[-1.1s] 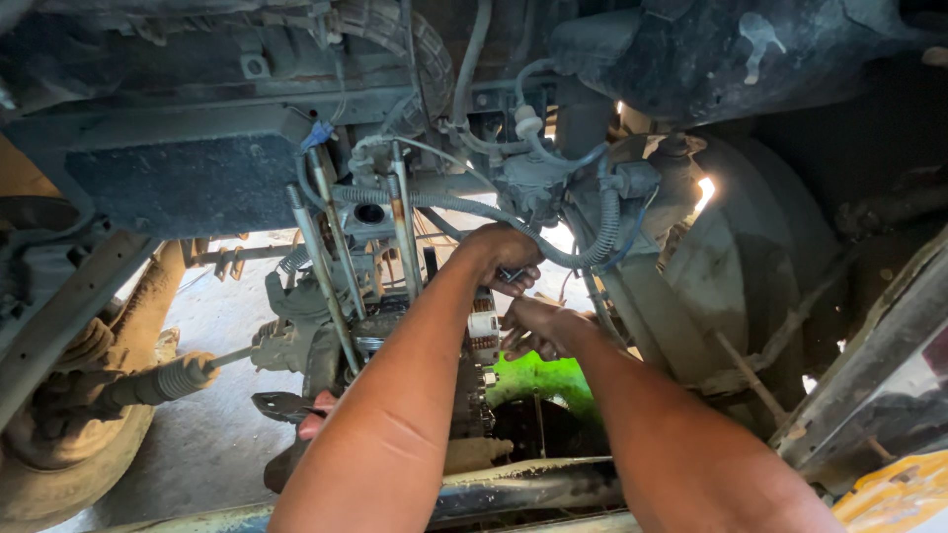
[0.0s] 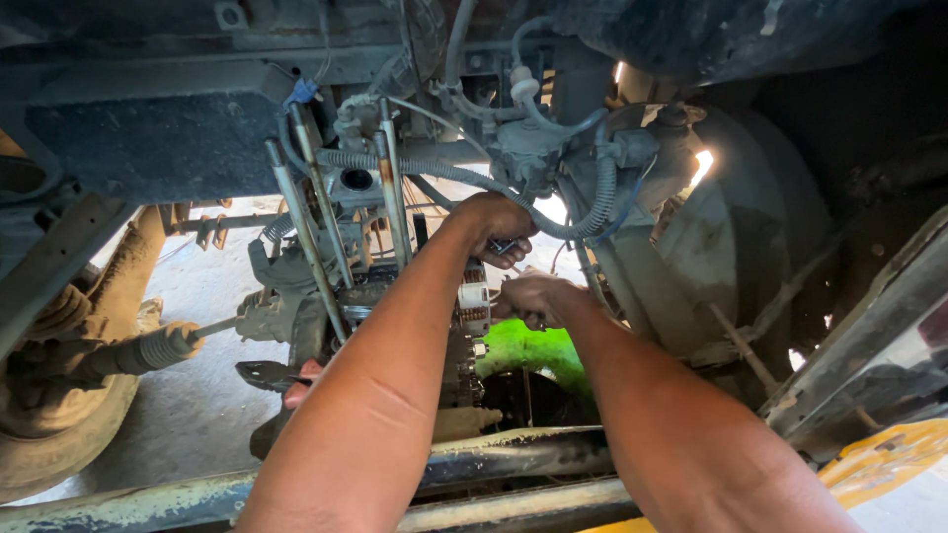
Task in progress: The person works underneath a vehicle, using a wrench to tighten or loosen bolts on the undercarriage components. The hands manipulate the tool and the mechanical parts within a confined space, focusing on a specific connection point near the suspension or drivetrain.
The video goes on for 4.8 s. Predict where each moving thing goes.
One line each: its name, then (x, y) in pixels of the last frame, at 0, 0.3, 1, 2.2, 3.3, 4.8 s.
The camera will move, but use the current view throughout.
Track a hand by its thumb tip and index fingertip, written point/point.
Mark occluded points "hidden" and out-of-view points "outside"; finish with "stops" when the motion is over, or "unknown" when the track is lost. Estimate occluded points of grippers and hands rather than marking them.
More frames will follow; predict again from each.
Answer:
metal T-handle socket wrench: (504, 296) (500, 298) (523, 298) (500, 290) (499, 300) (518, 297)
left hand: (539, 230)/(528, 244) (536, 230)/(527, 244) (539, 239)/(522, 241) (520, 225)/(520, 228) (524, 221)/(524, 225) (516, 225)/(523, 222)
right hand: (498, 311)/(501, 318) (494, 307)/(493, 318) (528, 235)/(526, 245) (494, 296)/(491, 305) (499, 299)/(497, 313) (509, 357)/(505, 366)

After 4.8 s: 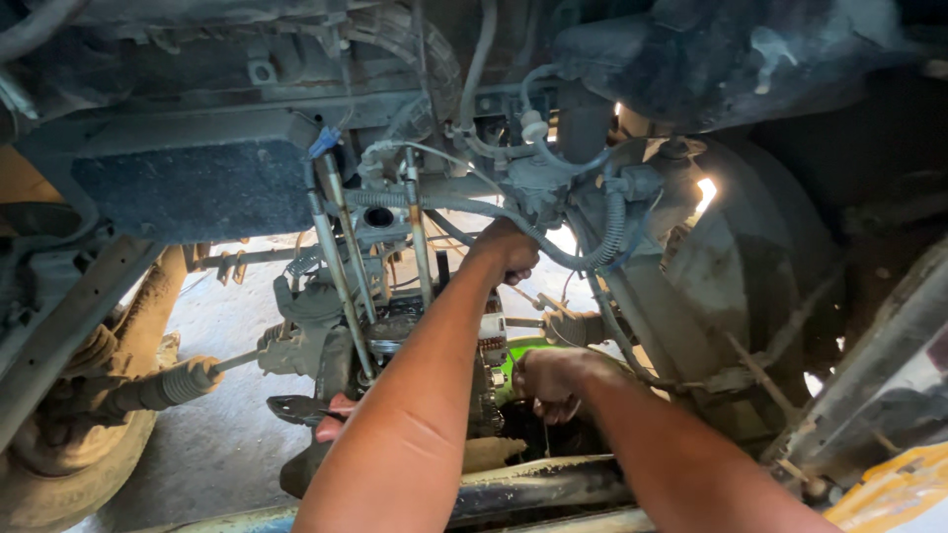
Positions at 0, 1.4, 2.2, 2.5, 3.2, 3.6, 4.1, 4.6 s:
metal T-handle socket wrench: (533, 326) (522, 331) (511, 315) (519, 312) (531, 321) (523, 323) stops
left hand: (530, 255)/(537, 252) (535, 243)/(535, 253) (532, 241)/(534, 249) (534, 235)/(533, 245) (536, 242)/(536, 251) stops
right hand: (526, 386)/(521, 394) (541, 353)/(540, 347) (516, 346)/(509, 333) (528, 314)/(532, 295) (535, 348)/(536, 345) (524, 322)/(540, 318) (513, 340)/(510, 358) (520, 369)/(515, 342)

